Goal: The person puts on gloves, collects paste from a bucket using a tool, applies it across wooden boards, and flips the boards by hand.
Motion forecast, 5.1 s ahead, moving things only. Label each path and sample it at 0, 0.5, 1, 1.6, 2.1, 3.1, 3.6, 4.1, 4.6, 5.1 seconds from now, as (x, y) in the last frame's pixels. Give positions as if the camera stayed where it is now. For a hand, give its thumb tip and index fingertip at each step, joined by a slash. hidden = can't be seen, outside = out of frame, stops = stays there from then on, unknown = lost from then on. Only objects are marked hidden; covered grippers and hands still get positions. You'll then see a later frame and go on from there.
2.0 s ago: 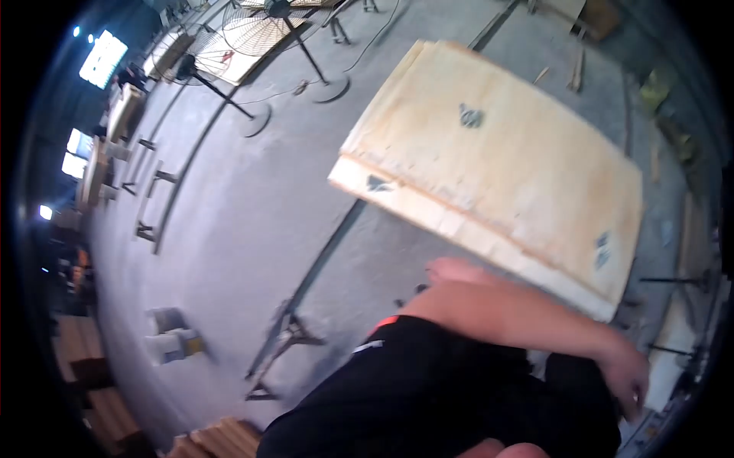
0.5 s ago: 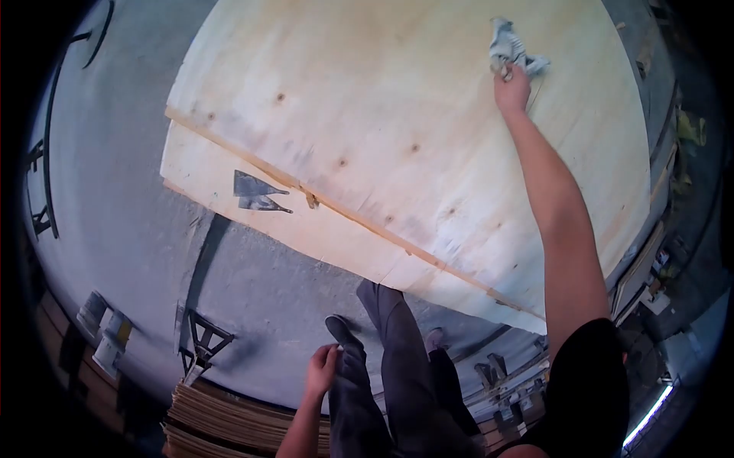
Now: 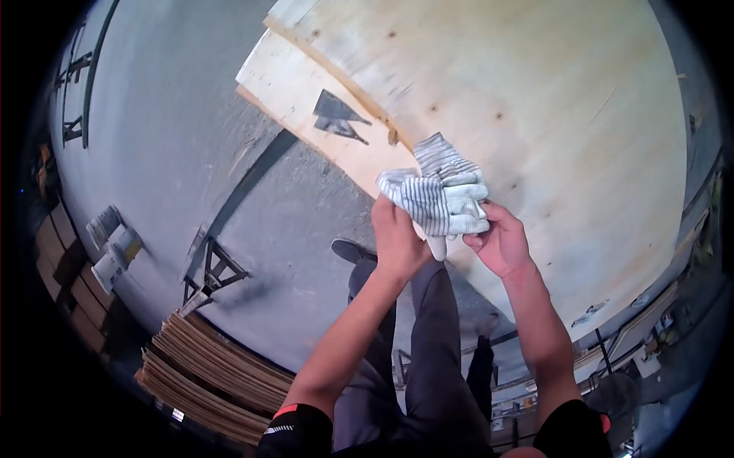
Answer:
pair of white striped gloves: (436, 195) (301, 277) (281, 276) (273, 273) (276, 269) (287, 261) (290, 259) (280, 278) (289, 285) (311, 287)
left hand: (440, 225)/(413, 181) (378, 252)/(366, 229) (334, 247)/(344, 239) (325, 256)/(335, 247) (339, 257)/(344, 246) (343, 253)/(339, 259) (353, 261)/(354, 270) (350, 277)/(351, 285) (361, 292)/(355, 295) (377, 291)/(378, 298)
right hand: (486, 201)/(467, 192) (381, 237)/(367, 244) (353, 238)/(358, 237) (366, 230)/(371, 223) (350, 273)/(335, 248) (359, 258)/(357, 254) (353, 237)/(347, 242) (336, 244)/(334, 240) (336, 237)/(337, 233) (354, 239)/(336, 236)

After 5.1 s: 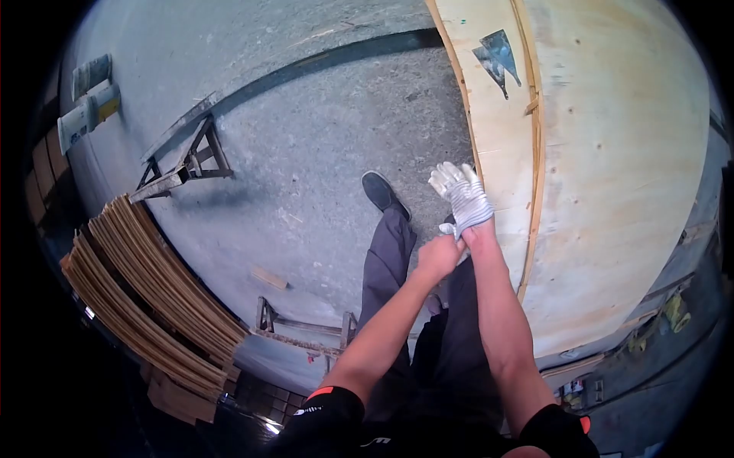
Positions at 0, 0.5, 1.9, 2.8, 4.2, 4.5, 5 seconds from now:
pair of white striped gloves: (461, 204) (470, 203) (444, 283) hidden hidden hidden hidden
left hand: (465, 240)/(450, 248) (467, 248)/(454, 257) (426, 265)/(448, 270) outside/(447, 435) unknown
right hand: (474, 174)/(449, 162) (486, 167)/(463, 153) (422, 279)/(420, 268) unknown

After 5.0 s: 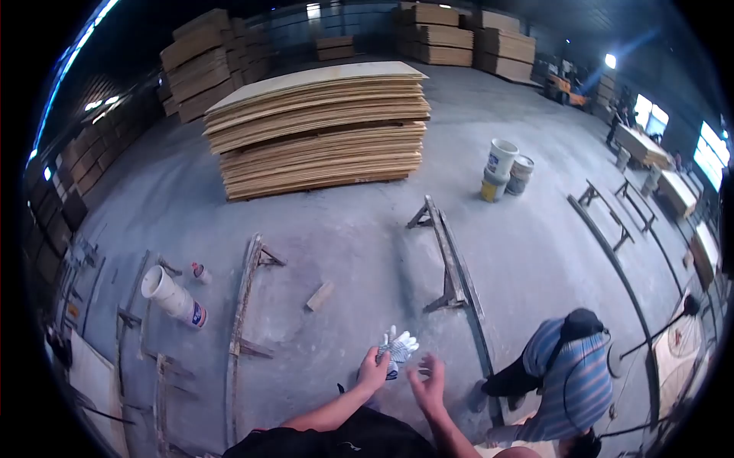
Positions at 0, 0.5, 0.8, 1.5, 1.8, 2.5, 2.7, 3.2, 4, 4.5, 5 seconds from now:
metal putty scraper: (506, 439) (506, 439) (506, 439) (506, 439) (506, 439) (506, 439) (506, 439) (506, 439) (506, 439) (364, 124) (373, 100)
grey striped work glove: (397, 348) (359, 274) (354, 242) (382, 153) (387, 133) (405, 115) (401, 106) (393, 98) (373, 111) (379, 103) (379, 88)
grey striped work glove: (393, 355) (357, 275) (353, 242) (375, 168) (376, 137) (394, 115) (393, 110) (381, 105) (370, 109) (381, 104) (373, 107)
left hand: (388, 354)/(384, 354) (355, 279)/(354, 284) (348, 235)/(344, 250) (372, 159)/(378, 166) (380, 133)/(382, 137) (397, 114)/(398, 116) (398, 108)/(398, 110) (381, 104)/(379, 104) (370, 107)/(362, 113) (382, 103)/(377, 106) (372, 107)/(369, 107)
right hand: (408, 372)/(425, 355) (355, 288)/(356, 286) (359, 240)/(363, 242) (390, 145)/(387, 145) (393, 130)/(395, 129) (410, 116)/(409, 116) (406, 107)/(406, 105) (399, 95)/(397, 95) (372, 107)/(371, 108) (369, 100)/(370, 106) (376, 82)/(375, 84)

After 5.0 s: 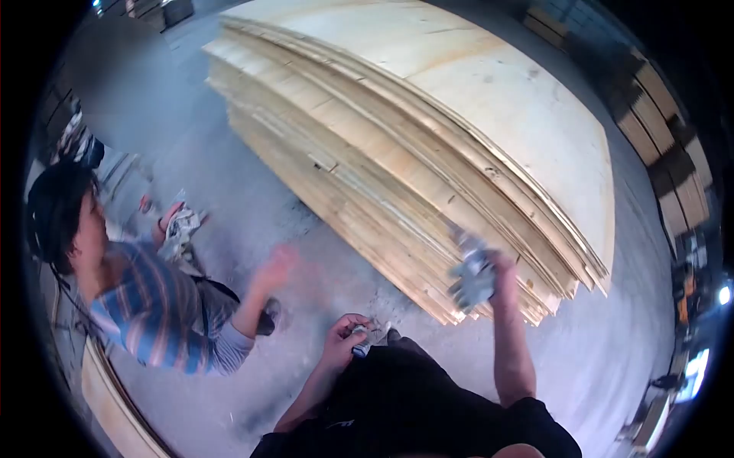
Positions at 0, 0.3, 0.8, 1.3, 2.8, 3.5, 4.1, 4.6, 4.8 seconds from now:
metal putty scraper: (464, 240) (556, 189) stops
grey striped work glove: (474, 281) (511, 258) (441, 316) (442, 310) (455, 304) (423, 339) (412, 347) hidden hidden
grey striped work glove: (366, 339) (404, 306) (418, 288) (438, 276) (436, 295) (418, 317) (424, 308) (431, 305) (424, 301)
left hand: (365, 336)/(366, 321) (395, 312)/(401, 291) (419, 314)/(419, 274) (418, 305)/(420, 286) (418, 306)/(426, 298) (418, 309)/(416, 306) (421, 299)/(416, 308) (433, 293)/(432, 304) (428, 298)/(419, 301)
right hand: (494, 252)/(484, 254) (524, 235)/(515, 233) (444, 291)/(439, 294) (452, 286)/(445, 287) (447, 303)/(440, 303) (428, 318)/(430, 321) (426, 325)/(431, 326) (428, 316)/(424, 324) (434, 317)/(430, 324)

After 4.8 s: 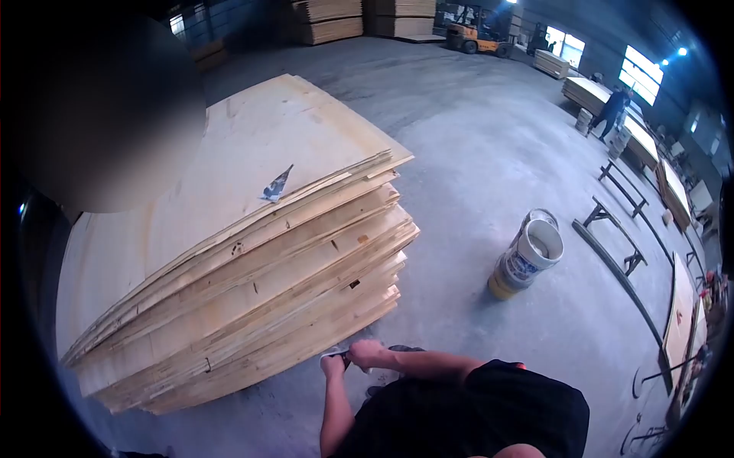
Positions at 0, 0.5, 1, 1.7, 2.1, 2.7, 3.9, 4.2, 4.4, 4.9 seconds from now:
grey striped work glove: hidden hidden hidden (371, 344) (371, 316) (403, 303) (475, 252) (472, 257) (481, 260) hidden
left hand: (337, 346)/(339, 352) (308, 342)/(327, 332) (304, 344)/(323, 329) (303, 335)/(330, 334) (350, 321)/(365, 319) (375, 300)/(375, 304) (470, 272)/(458, 277) (475, 271)/(471, 269) (485, 276)/(481, 271) (471, 274)/(466, 275)
right hand: (350, 358)/(357, 360) (343, 363)/(348, 360) (351, 378)/(350, 376) (358, 315)/(352, 320) (374, 294)/(360, 297) (421, 284)/(413, 285) (478, 263)/(475, 265) (476, 255)/(468, 249) (484, 252)/(480, 253) (492, 235)/(475, 236)

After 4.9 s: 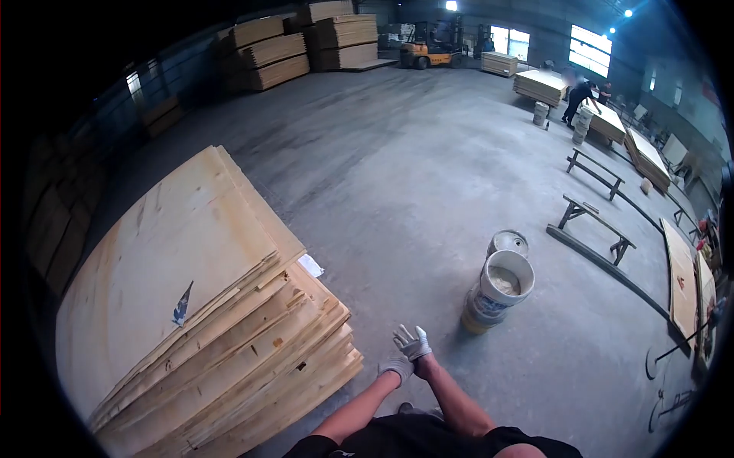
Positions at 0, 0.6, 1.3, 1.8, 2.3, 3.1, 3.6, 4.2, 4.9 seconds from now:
metal putty scraper: (182, 307) (182, 307) (182, 307) (182, 307) (182, 307) (189, 308) (373, 306) (481, 266) (500, 269)
left hand: (410, 360)/(407, 358) (417, 375)/(411, 374) (427, 389)/(423, 387) (414, 364)/(409, 361) (410, 383)/(407, 382) (193, 325)/(181, 310) (348, 293)/(360, 304) (476, 260)/(476, 265) (445, 309)/(436, 318)
right hand: (421, 327)/(404, 326) (427, 335)/(402, 334) (421, 337)/(393, 349) (391, 362)/(388, 365) (385, 365)/(381, 378) (398, 348)/(398, 364) (389, 285)/(373, 302) (487, 246)/(479, 254) (497, 263)/(495, 268)

